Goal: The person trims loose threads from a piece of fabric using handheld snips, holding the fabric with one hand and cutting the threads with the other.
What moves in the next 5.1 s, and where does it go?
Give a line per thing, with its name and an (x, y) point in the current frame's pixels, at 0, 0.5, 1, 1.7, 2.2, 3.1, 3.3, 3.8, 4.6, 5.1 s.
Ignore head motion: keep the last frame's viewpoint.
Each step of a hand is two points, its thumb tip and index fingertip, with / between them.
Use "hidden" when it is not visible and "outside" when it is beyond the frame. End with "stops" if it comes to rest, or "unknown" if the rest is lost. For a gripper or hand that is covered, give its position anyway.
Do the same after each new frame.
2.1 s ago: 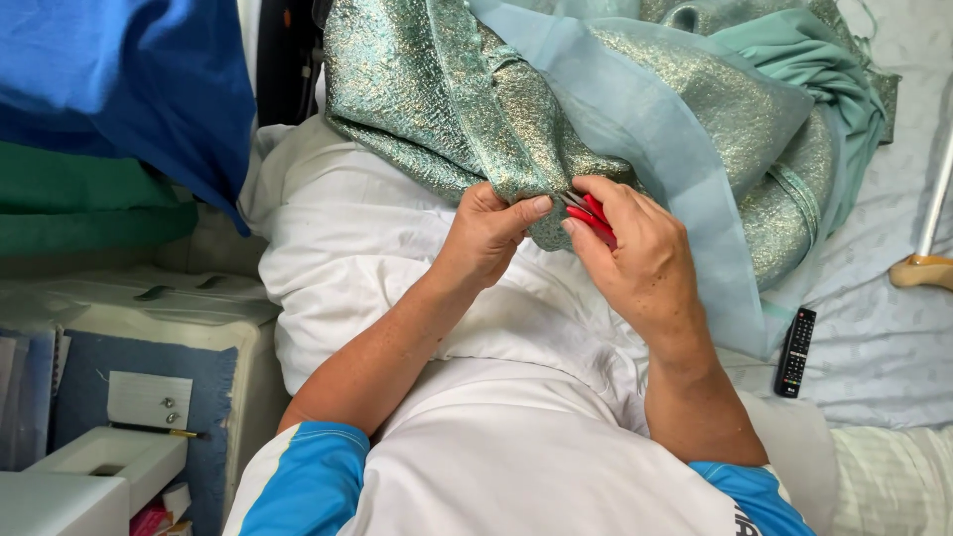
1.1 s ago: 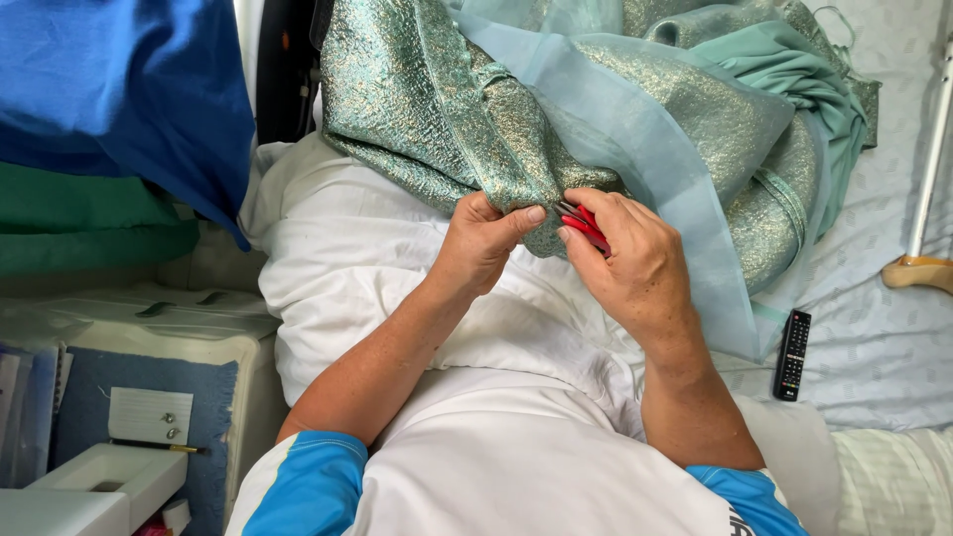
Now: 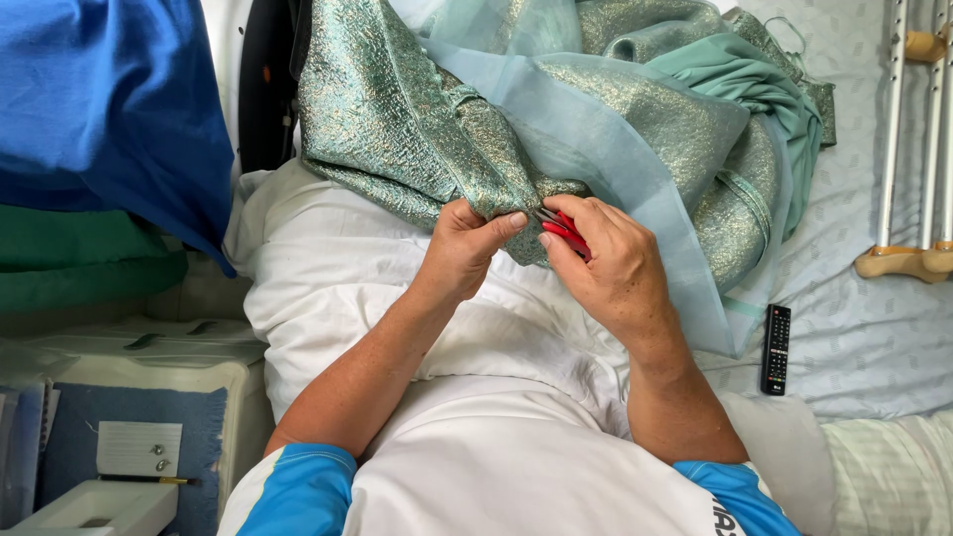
red thread snips: (561, 229) (561, 229) (561, 228) (559, 228) (589, 220) (565, 230) stops
left hand: (532, 216)/(529, 207) (540, 210)/(526, 217) (536, 213)/(531, 209) (534, 221)/(534, 221) (535, 214)/(522, 229) (542, 210)/(503, 247) (522, 222)/(526, 212) stops
right hand: (548, 232)/(543, 206) (547, 232)/(543, 207) (545, 231)/(544, 205) (542, 230)/(544, 189) (554, 221)/(569, 175) (547, 232)/(545, 200) (548, 230)/(546, 199) (552, 228)/(552, 193) (541, 228)/(549, 200) (540, 231)/(550, 201)

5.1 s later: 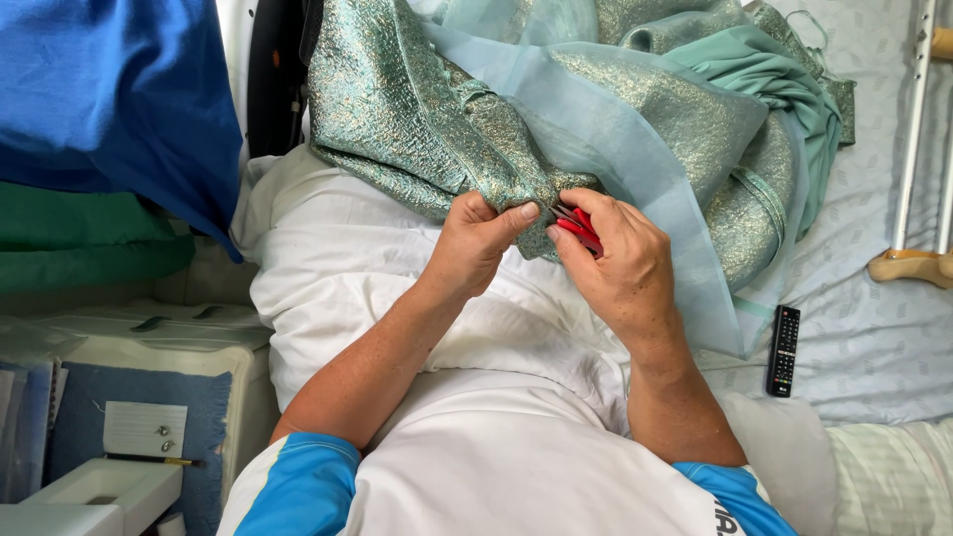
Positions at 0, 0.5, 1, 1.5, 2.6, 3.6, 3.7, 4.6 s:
red thread snips: (575, 225) (575, 223) (575, 226) (577, 230) (574, 229) (572, 225) (572, 224) (593, 216)
left hand: (530, 215)/(534, 206) (531, 214)/(534, 207) (536, 208)/(525, 217) (530, 214)/(536, 204) (534, 209)/(530, 215) (543, 195)/(514, 234) (545, 195)/(515, 234) (543, 220)/(536, 205)
right hand: (551, 227)/(562, 197) (551, 228)/(561, 197) (550, 227)/(561, 198) (548, 232)/(559, 199) (550, 231)/(561, 200) (551, 226)/(561, 197) (550, 228)/(562, 197) (566, 221)/(581, 175)

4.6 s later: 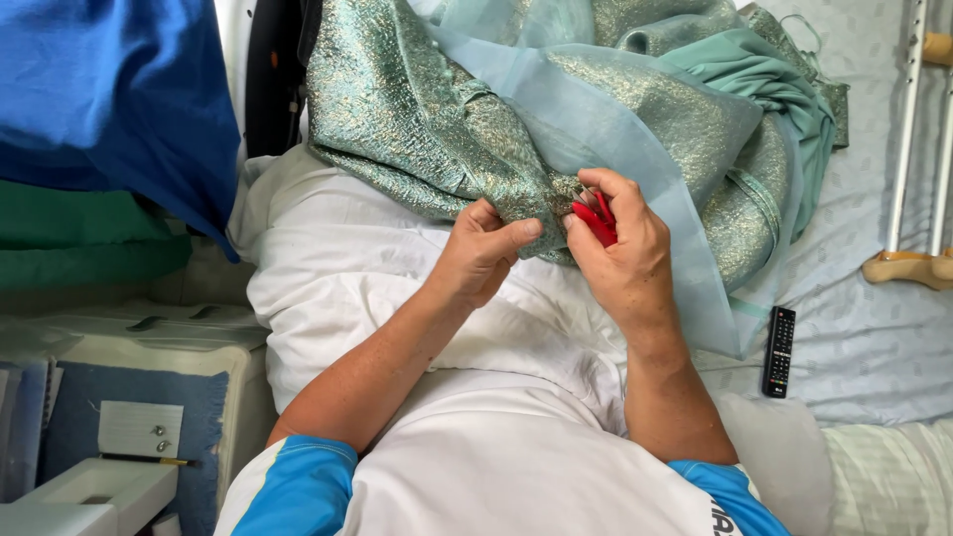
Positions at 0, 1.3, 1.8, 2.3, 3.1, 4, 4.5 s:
red thread snips: (594, 216) (582, 230) stops
left hand: (543, 220)/(536, 205) (549, 205)/(542, 205) (550, 209)/(544, 206) (544, 213)/(541, 207) (546, 208)/(540, 210) (550, 204)/(543, 207) (547, 198)/(541, 209)

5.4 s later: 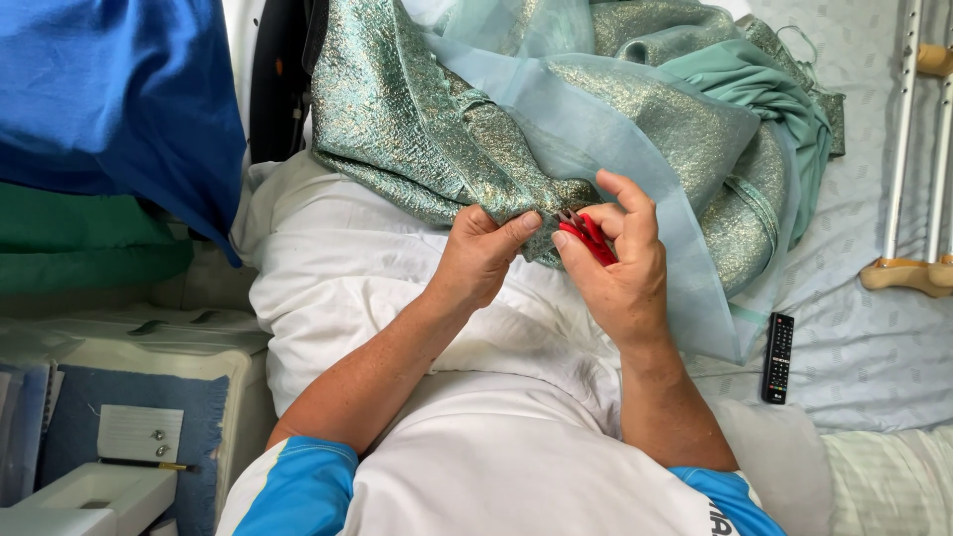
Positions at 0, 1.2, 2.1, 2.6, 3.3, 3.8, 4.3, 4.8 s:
red thread snips: (587, 235) (598, 218) (581, 235) stops
right hand: (558, 240)/(595, 178) (574, 217)/(599, 153) (560, 241)/(586, 171) stops

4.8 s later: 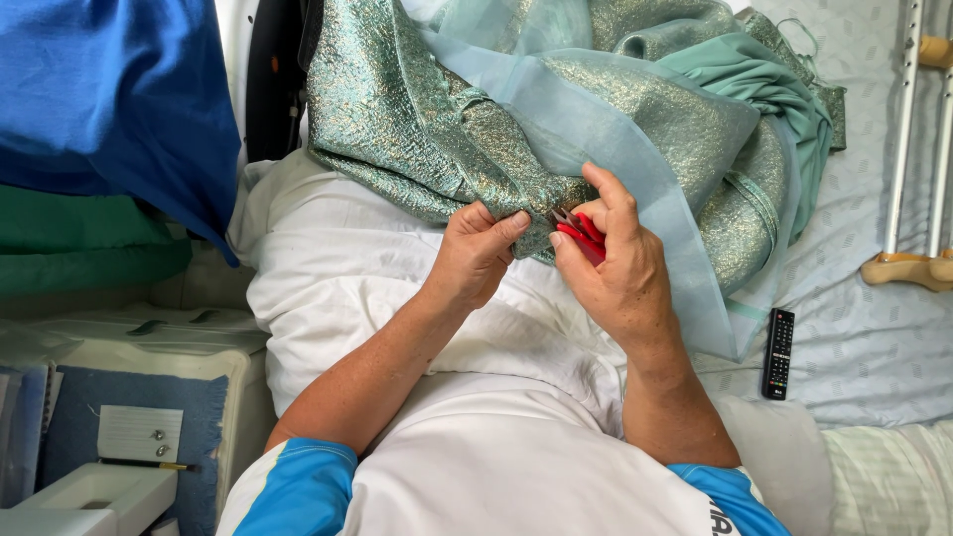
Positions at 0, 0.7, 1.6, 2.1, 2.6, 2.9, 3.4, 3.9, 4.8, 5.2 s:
red thread snips: (581, 234) (573, 237) (571, 236) (572, 235) (579, 232) (589, 227) (585, 216) (610, 221) (576, 232) (576, 232)
left hand: (525, 213)/(529, 208) (524, 209)/(528, 209) (518, 211)/(526, 206) (520, 210)/(525, 209) (541, 201)/(524, 226) (541, 205)/(526, 226) (533, 224)/(525, 203) (522, 204)/(529, 204) stops
right hand: (557, 241)/(586, 168) (551, 246)/(575, 174) (551, 242)/(578, 171) (550, 241)/(584, 170) (555, 237)/(592, 167) (566, 226)/(608, 157) (556, 220)/(595, 147) (573, 223)/(622, 151) (553, 238)/(581, 166) (554, 237)/(586, 164)

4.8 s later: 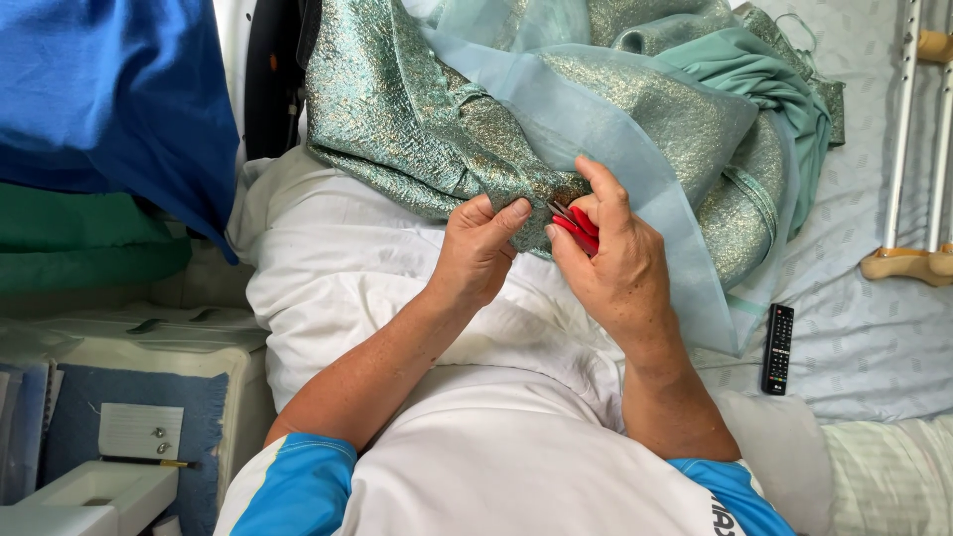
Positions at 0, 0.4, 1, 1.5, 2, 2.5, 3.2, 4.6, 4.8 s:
red thread snips: (575, 228) (574, 227) (578, 225) (574, 227) (565, 222) (585, 227) (605, 221) (626, 243) (601, 236)
left hand: (524, 201)/(530, 201) (524, 203)/(531, 200) (532, 205)/(537, 204) (546, 204)/(542, 216) (547, 201)/(547, 201) (546, 206)/(545, 206) (547, 212)/(550, 204) (549, 210)/(549, 211) (558, 215)/(554, 219)
right hand: (552, 233)/(580, 161) (552, 233)/(585, 159) (551, 232)/(592, 157) (551, 233)/(588, 158) (553, 222)/(568, 161) (555, 210)/(556, 192) (581, 198)/(578, 203) (599, 222)/(596, 225) (578, 216)/(578, 217)

